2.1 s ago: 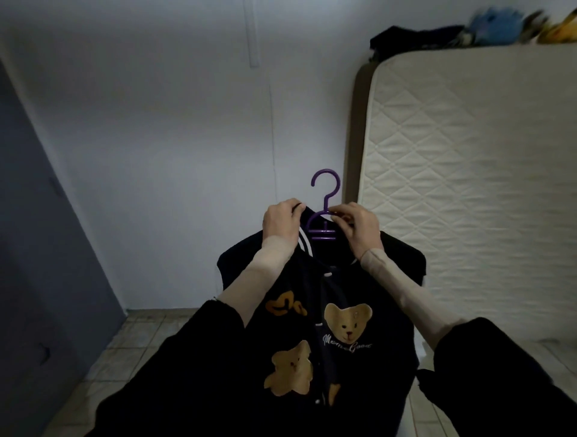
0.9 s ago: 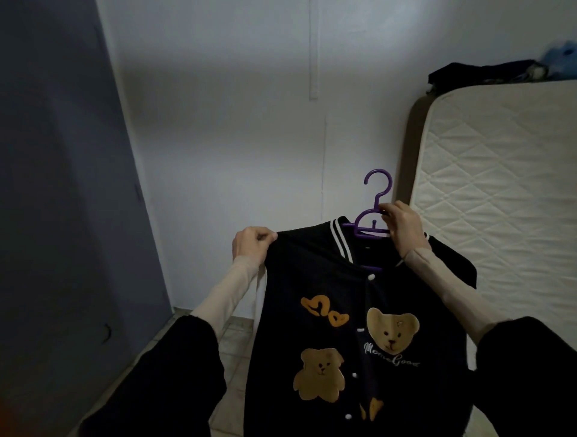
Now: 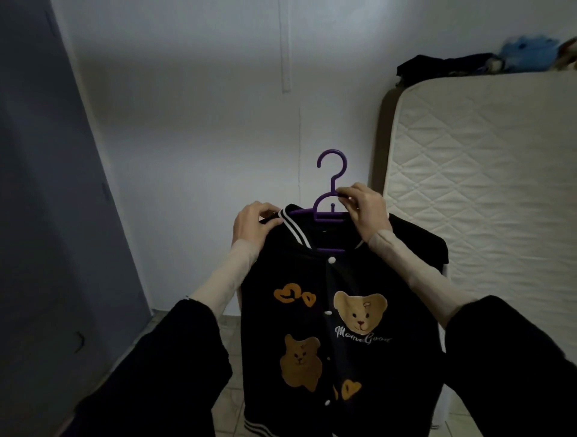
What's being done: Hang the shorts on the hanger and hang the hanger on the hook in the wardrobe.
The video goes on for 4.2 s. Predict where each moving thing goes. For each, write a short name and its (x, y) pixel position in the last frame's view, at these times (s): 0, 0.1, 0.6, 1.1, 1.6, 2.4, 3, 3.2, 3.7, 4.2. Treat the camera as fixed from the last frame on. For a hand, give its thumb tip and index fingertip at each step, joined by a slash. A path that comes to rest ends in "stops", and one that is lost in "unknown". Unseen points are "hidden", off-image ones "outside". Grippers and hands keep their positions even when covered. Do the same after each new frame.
black varsity jacket with bear patches: (335, 329) (338, 329) (335, 328) (336, 325) (334, 321) (313, 324) (306, 368) (293, 434) outside hidden
purple plastic hanger: (332, 210) (336, 211) (337, 205) (328, 205) (322, 201) (315, 192) (286, 203) (249, 232) outside hidden
left hand: (281, 219)/(279, 214) (286, 214)/(283, 213) (326, 202)/(323, 189) (319, 195)/(317, 192) (311, 190)/(307, 190) (307, 181)/(302, 178) (273, 188)/(268, 183) (228, 224)/(223, 217) outside unknown
right hand: (342, 197)/(338, 191) (346, 198)/(342, 191) (345, 191)/(342, 184) (369, 199)/(368, 198) (369, 193)/(370, 192) (334, 187)/(334, 188) (308, 189)/(301, 182) (272, 211)/(263, 200) outside unknown

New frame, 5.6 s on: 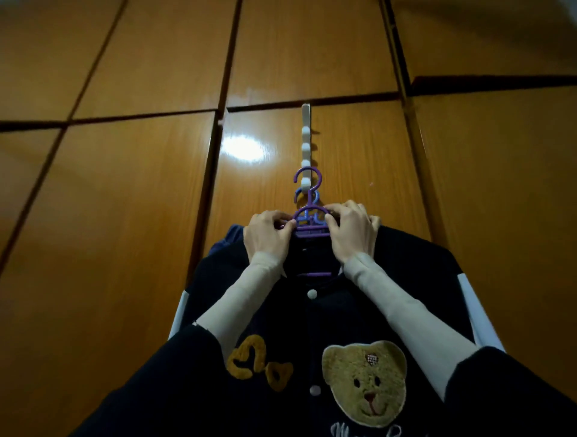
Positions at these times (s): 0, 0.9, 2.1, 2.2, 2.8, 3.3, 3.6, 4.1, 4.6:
black varsity jacket with bear patches: (320, 347) (308, 325) (307, 410) (307, 408) (307, 407) (311, 414) (314, 413) (306, 432) (309, 424)
left hand: (293, 216)/(292, 218) (289, 213)/(288, 215) (318, 416)/(297, 431) (319, 433)/(298, 432) outside outside/(262, 426) outside/(239, 419) (178, 409)/(166, 372) (146, 403)/(154, 390)
right hand: (328, 210)/(323, 204) (319, 209)/(316, 205) (296, 316)/(297, 289) (298, 315)/(297, 286) (301, 317)/(300, 282) (308, 418)/(314, 362) outside/(348, 398) outside/(361, 409) (177, 414)/(183, 376)

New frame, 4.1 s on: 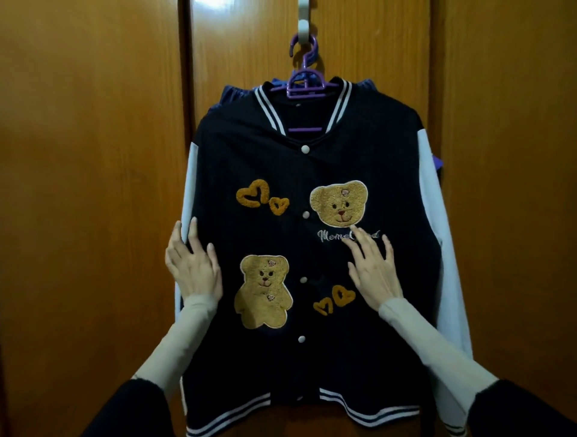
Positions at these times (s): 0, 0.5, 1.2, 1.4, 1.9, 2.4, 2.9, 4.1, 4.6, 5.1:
black varsity jacket with bear patches: (308, 252) (309, 249) (296, 250) (303, 250) (312, 250) (306, 251) (310, 252) (310, 254) (310, 245) (314, 247)
left hand: (208, 243)/(192, 219) (180, 242)/(183, 235) (107, 231)/(115, 229) (159, 254)/(161, 249) (226, 248)/(211, 223) (412, 271)/(421, 236) (397, 288)/(402, 256) (284, 271)/(277, 231) (237, 322)/(238, 277) (215, 331)/(211, 295)
right hand: (352, 264)/(348, 238) (208, 246)/(207, 222) (218, 275)/(207, 247) (226, 282)/(211, 251) (302, 262)/(297, 240) (464, 240)/(476, 224) (547, 238)/(539, 236) (324, 267)/(328, 229) (356, 321)/(357, 278) (402, 326)/(426, 299)

